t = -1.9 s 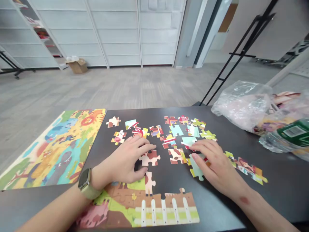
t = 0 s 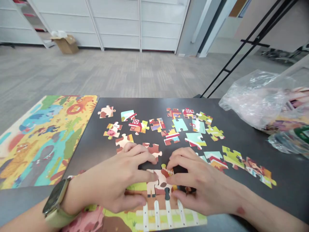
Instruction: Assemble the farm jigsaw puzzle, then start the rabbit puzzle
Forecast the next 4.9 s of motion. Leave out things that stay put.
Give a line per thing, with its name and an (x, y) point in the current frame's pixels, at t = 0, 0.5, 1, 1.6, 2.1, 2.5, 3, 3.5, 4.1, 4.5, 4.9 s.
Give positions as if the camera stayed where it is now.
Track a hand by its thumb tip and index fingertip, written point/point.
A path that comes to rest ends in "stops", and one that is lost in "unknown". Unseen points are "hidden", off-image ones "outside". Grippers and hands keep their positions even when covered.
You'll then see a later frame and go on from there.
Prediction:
cow-spotted puzzle piece with green edge: (164, 179) (162, 179) (162, 178) (163, 179) (162, 179) (163, 180) (175, 189) (165, 175) (178, 162) (182, 155) (186, 154)
left hand: (147, 200)/(157, 186) (146, 196)/(137, 188) (149, 199)/(150, 188) (143, 196)/(148, 192) (142, 196)/(149, 191) (141, 193)/(142, 189) (138, 194)/(141, 190) (139, 196)/(153, 191) (139, 161)/(149, 158) (140, 157)/(150, 142) (142, 159)/(148, 147)
right hand: (174, 186)/(170, 189) (173, 186)/(170, 191) (174, 188)/(167, 192) (175, 189)/(177, 191) (172, 192)/(171, 178) (178, 187)/(173, 177) (175, 171)/(162, 167) (174, 176)/(157, 161) (175, 163)/(188, 163) (183, 163)/(170, 160) (180, 152)/(173, 147)

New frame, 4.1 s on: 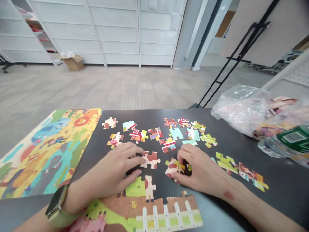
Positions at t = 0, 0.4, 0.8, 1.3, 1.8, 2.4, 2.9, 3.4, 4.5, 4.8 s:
cow-spotted puzzle piece with green edge: (175, 168) (178, 161) (182, 160) (180, 152) stops
pink puzzle piece with large brown patches: (150, 159) (150, 160) (150, 161) (160, 185) (162, 184) (164, 183) (162, 182) (163, 175) (151, 158) (151, 158)
left hand: (139, 168)/(148, 165) (140, 165)/(149, 150) (142, 166)/(148, 154) (150, 183)/(161, 171) (148, 185)/(154, 187) (145, 194)/(160, 196) (143, 194)/(161, 200) (155, 178)/(154, 174) (110, 130)/(112, 118) (110, 128)/(112, 116)
right hand: (173, 169)/(184, 169) (179, 169)/(168, 166) (176, 158)/(170, 154) (167, 181)/(166, 185) (168, 204)/(174, 200) (172, 191)/(166, 193) (174, 192)/(167, 182) (169, 188)/(164, 167) (172, 177)/(162, 172) (173, 174)/(162, 171)

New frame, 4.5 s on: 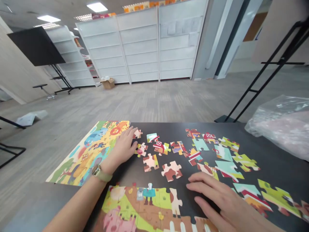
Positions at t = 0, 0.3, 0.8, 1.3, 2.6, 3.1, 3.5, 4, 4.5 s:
cow belly puzzle piece: (138, 134) (138, 136) (180, 169) (191, 192) (188, 204) (188, 204) (191, 205) (190, 204) (189, 204)
left hand: (136, 141)/(139, 130) (136, 139)/(138, 128) (173, 164)/(176, 147) (182, 180)/(188, 167) (178, 181)/(191, 188) (184, 194)/(188, 201) (183, 201)/(186, 206) (174, 185)/(185, 199) (167, 168)/(173, 177)
right hand: (199, 199)/(187, 191) (200, 196)/(188, 189) (204, 182)/(191, 169) (200, 186)/(188, 178) (203, 219)/(198, 217) (198, 216)/(197, 218) (211, 202)/(198, 209) (204, 196)/(194, 198) (225, 175)/(211, 174)

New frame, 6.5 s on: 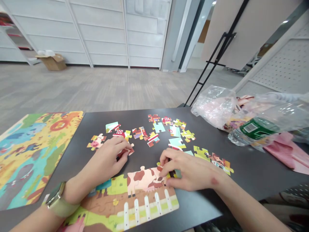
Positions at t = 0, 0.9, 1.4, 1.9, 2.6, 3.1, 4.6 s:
cow-spotted puzzle piece with green edge: (158, 177) (162, 175) (162, 176) (162, 175) (162, 174) (160, 144) (160, 144)
cow rear puzzle piece with yellow edge: (106, 152) (106, 152) (106, 152) (106, 152) (106, 152) (106, 152) (142, 168)
left hand: (127, 151)/(132, 153) (143, 211)/(167, 194) (142, 211)/(163, 196) (141, 209)/(166, 194) (144, 213)/(163, 198) (137, 170)/(139, 172) (132, 172)/(142, 162)
right hand: (167, 183)/(162, 183) (170, 182)/(161, 176) (171, 182)/(162, 176) (170, 183)/(163, 172) (173, 179)/(167, 171) (171, 147)/(167, 145) (163, 157)/(159, 156)

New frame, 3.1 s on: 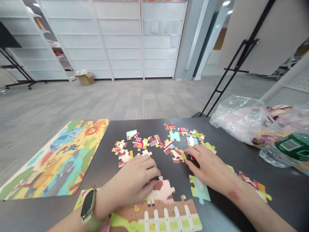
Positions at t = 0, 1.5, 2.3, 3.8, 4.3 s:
cow rear puzzle piece with yellow edge: (126, 157) (161, 178) (179, 188) (205, 187) (205, 187)
left hand: (155, 179)/(158, 181) (152, 180)/(161, 171) (172, 193)/(175, 187) (147, 161)/(148, 164) outside/(143, 215)
right hand: (189, 159)/(185, 157) (182, 169)/(177, 168) (187, 184)/(185, 185) (187, 164)/(179, 167) (184, 156)/(176, 155)

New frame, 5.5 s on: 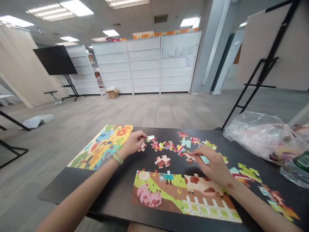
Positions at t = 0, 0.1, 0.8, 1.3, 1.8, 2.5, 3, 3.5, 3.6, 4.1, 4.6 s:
pink puzzle piece with large brown patches: (163, 162) (163, 162) (163, 162) (165, 159) (159, 157) (147, 154) (144, 153) (143, 150) stops
cow face puzzle piece: (142, 147) (142, 147) (148, 154) hidden hidden hidden hidden hidden hidden (132, 150) (132, 150)
farmer face puzzle piece: (279, 202) (279, 202) (279, 202) (279, 202) (279, 202) (281, 209) (280, 210) (234, 183) (197, 176) (167, 168) (167, 166)
left hand: (148, 137)/(148, 139) (143, 135)/(142, 136) (149, 160)/(152, 151) (162, 165)/(169, 153) (154, 161)/(163, 156) (150, 156)/(151, 154) (147, 152)/(146, 153) (149, 153)/(150, 149) (153, 158)/(156, 153) (162, 167)/(165, 167) (163, 167)/(165, 170)
right hand: (197, 154)/(194, 158) (195, 153)/(191, 157) (190, 158)/(186, 163) (190, 159)/(186, 163) (241, 146)/(228, 143) (298, 227)/(276, 194) (287, 219)/(281, 200) (242, 192)/(235, 178) (205, 180)/(195, 171) (173, 170)/(171, 175) (173, 168)/(171, 173)

